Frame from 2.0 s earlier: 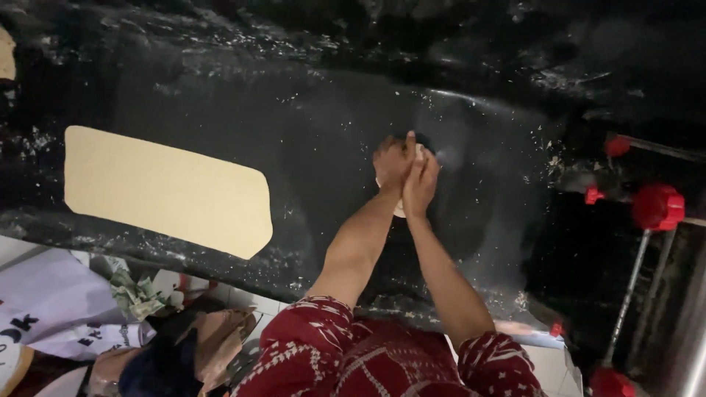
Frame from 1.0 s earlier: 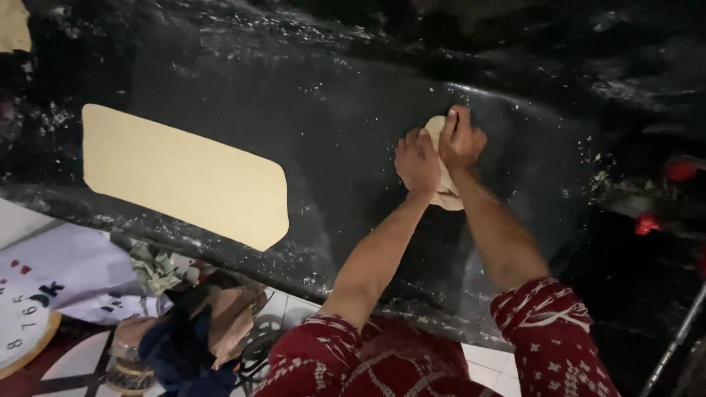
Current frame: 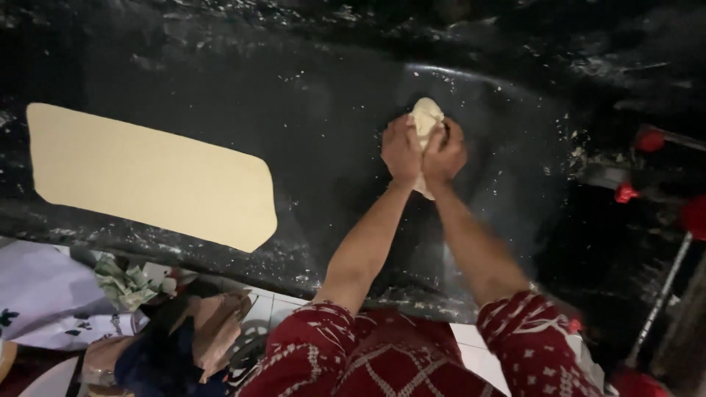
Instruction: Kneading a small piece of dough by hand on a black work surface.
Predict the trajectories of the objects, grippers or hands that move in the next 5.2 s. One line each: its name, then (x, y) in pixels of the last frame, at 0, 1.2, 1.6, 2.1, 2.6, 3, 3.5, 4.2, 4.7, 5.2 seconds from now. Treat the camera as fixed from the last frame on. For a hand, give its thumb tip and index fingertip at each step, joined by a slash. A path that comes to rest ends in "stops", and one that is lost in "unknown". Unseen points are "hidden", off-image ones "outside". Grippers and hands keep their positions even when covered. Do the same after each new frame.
small lump of pale dough: (425, 147) (430, 172) (426, 171) (433, 180) (427, 244) (433, 224) (438, 191) (443, 192) (440, 189) (422, 235)
left hand: (409, 122)/(409, 118) (411, 148)/(414, 160) (415, 143)/(412, 160) (439, 188)/(415, 165) (442, 253)/(428, 255) (442, 195)/(434, 207) (445, 138)/(438, 144) (452, 186)/(449, 169) (430, 172)/(418, 153) (422, 235)/(405, 213)
right hand: (441, 128)/(444, 120) (449, 167)/(451, 160) (447, 141)/(444, 141) (453, 143)/(450, 154) (446, 229)/(440, 238) (468, 224)/(461, 221) (466, 159)/(462, 157) (476, 129)/(476, 133) (448, 179)/(454, 177) (423, 251)/(428, 244)

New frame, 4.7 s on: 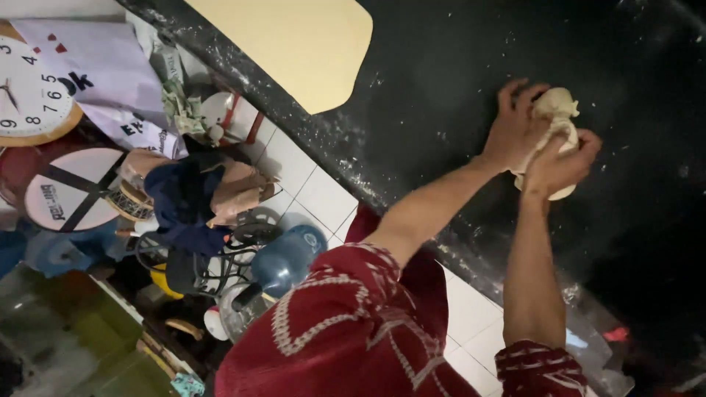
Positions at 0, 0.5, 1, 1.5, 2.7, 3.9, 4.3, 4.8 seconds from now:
small lump of pale dough: (548, 143) (498, 185) (509, 157) (524, 153) (514, 157) (514, 138) (516, 138) (531, 133)
left hand: (548, 118)/(545, 92) (500, 183)/(494, 152) (520, 129)/(515, 110) (518, 185)/(506, 134) (506, 163)/(506, 145) (510, 141)/(511, 119) (521, 144)/(527, 124) (568, 102)/(540, 101)
right hand: (567, 133)/(574, 135) (490, 202)/(497, 199) (534, 142)/(528, 151) (563, 129)/(560, 129) (549, 142)/(551, 146) (548, 108)/(551, 120) (555, 109)/(554, 116) (544, 126)/(588, 135)

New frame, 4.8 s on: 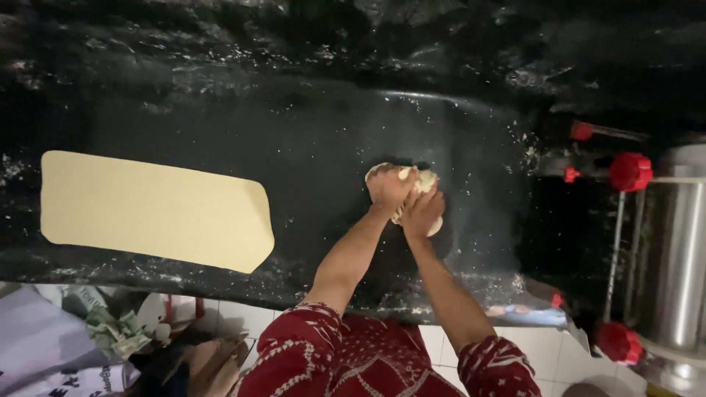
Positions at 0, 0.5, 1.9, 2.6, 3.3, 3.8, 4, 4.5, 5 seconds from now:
small lump of pale dough: (408, 196) (416, 196) (403, 162) (401, 202) (402, 184) (404, 181) (401, 195) (411, 192) (408, 188)
left hand: (415, 169)/(400, 175) (415, 181)/(403, 156) (398, 171)/(390, 182) (394, 200)/(386, 177) (387, 204)/(381, 195) (401, 219)/(371, 184) (394, 226)/(377, 212) (446, 175)/(435, 171) (447, 153)/(443, 147)
right hand: (413, 187)/(440, 181) (413, 180)/(426, 181) (404, 140)/(414, 133) (390, 216)/(402, 218) (389, 150)/(397, 156) (438, 149)/(438, 158) (420, 169)/(425, 173) (429, 178)/(430, 181) (425, 185)/(425, 190)

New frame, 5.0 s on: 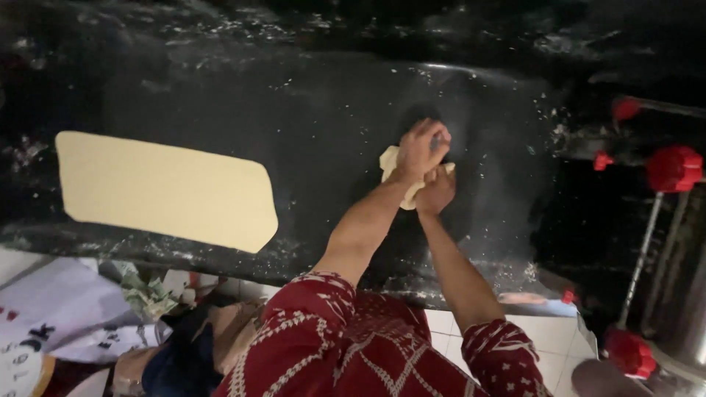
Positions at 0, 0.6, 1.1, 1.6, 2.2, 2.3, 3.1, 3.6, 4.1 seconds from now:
small lump of pale dough: (410, 178) (409, 179) (379, 194) (386, 214) (374, 184) (370, 187) (375, 178) (384, 209) (382, 180)
left hand: (451, 142)/(447, 137) (406, 149)/(389, 140) (375, 135)/(370, 137) (380, 136)/(374, 139) (353, 137)/(346, 138) (348, 138)/(343, 137) (363, 144)/(344, 135) (363, 148)/(345, 141) (375, 156)/(359, 143)
right hand: (431, 172)/(431, 178) (426, 164)/(424, 168) (378, 209)/(381, 214) (410, 236)/(413, 245) (379, 193)/(384, 194) (369, 203)/(371, 208) (383, 178)/(385, 179) (407, 250)/(408, 249) (364, 180)/(375, 177)

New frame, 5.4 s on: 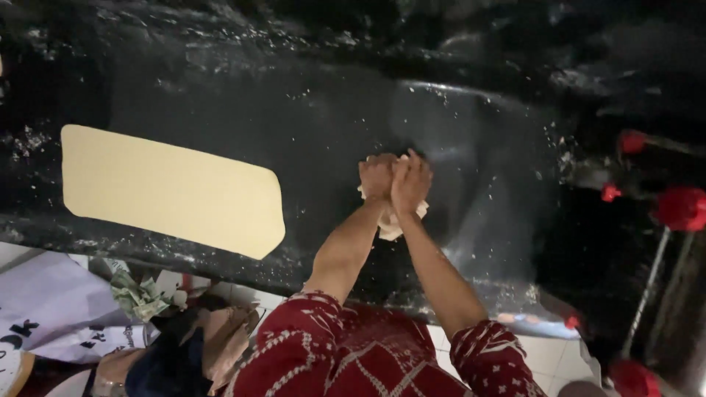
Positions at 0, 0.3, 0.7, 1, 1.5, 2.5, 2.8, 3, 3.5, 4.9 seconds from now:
small lump of pale dough: (390, 205) (402, 201) (416, 199) (400, 212) (411, 226) (415, 221) (411, 225) (407, 237) (409, 219) (413, 192)
left hand: (397, 162)/(392, 164) (399, 159)/(395, 165) (411, 197)/(393, 173) (397, 210)/(387, 190) (410, 187)/(406, 196) (434, 191)/(419, 189) (427, 207)/(416, 200) (417, 212)/(412, 214) (414, 184)/(409, 191) (410, 167)/(396, 173)
right hand: (406, 158)/(410, 150) (416, 145)/(413, 157) (422, 139)/(414, 157) (401, 198)/(405, 207) (430, 216)/(432, 210) (419, 171)/(419, 176) (446, 192)/(438, 203) (423, 225)/(427, 219) (426, 204)/(437, 192) (415, 191)/(431, 173)

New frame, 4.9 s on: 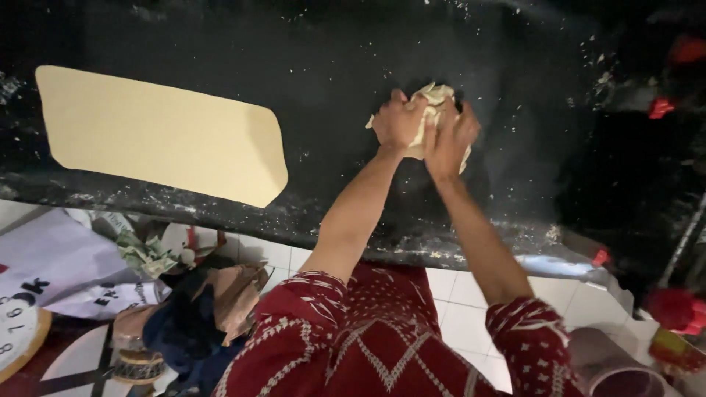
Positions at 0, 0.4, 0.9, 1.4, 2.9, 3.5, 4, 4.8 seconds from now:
small lump of pale dough: (427, 125) (429, 124) (419, 114) (427, 106) (472, 92) (470, 117) (458, 101) (467, 81)
left hand: (422, 97)/(406, 107) (412, 89)/(404, 85) (403, 79)/(404, 74) (424, 102)/(406, 85) (487, 90)/(476, 97) (480, 91)/(483, 81) (466, 56)/(464, 54) (479, 84)/(456, 61)
right hand: (430, 119)/(448, 97) (450, 131)/(462, 118) (415, 72)/(418, 74) (439, 50)/(435, 61) (484, 79)/(485, 75) (492, 114)/(512, 121) (473, 66)/(480, 78) (496, 33)/(484, 52)

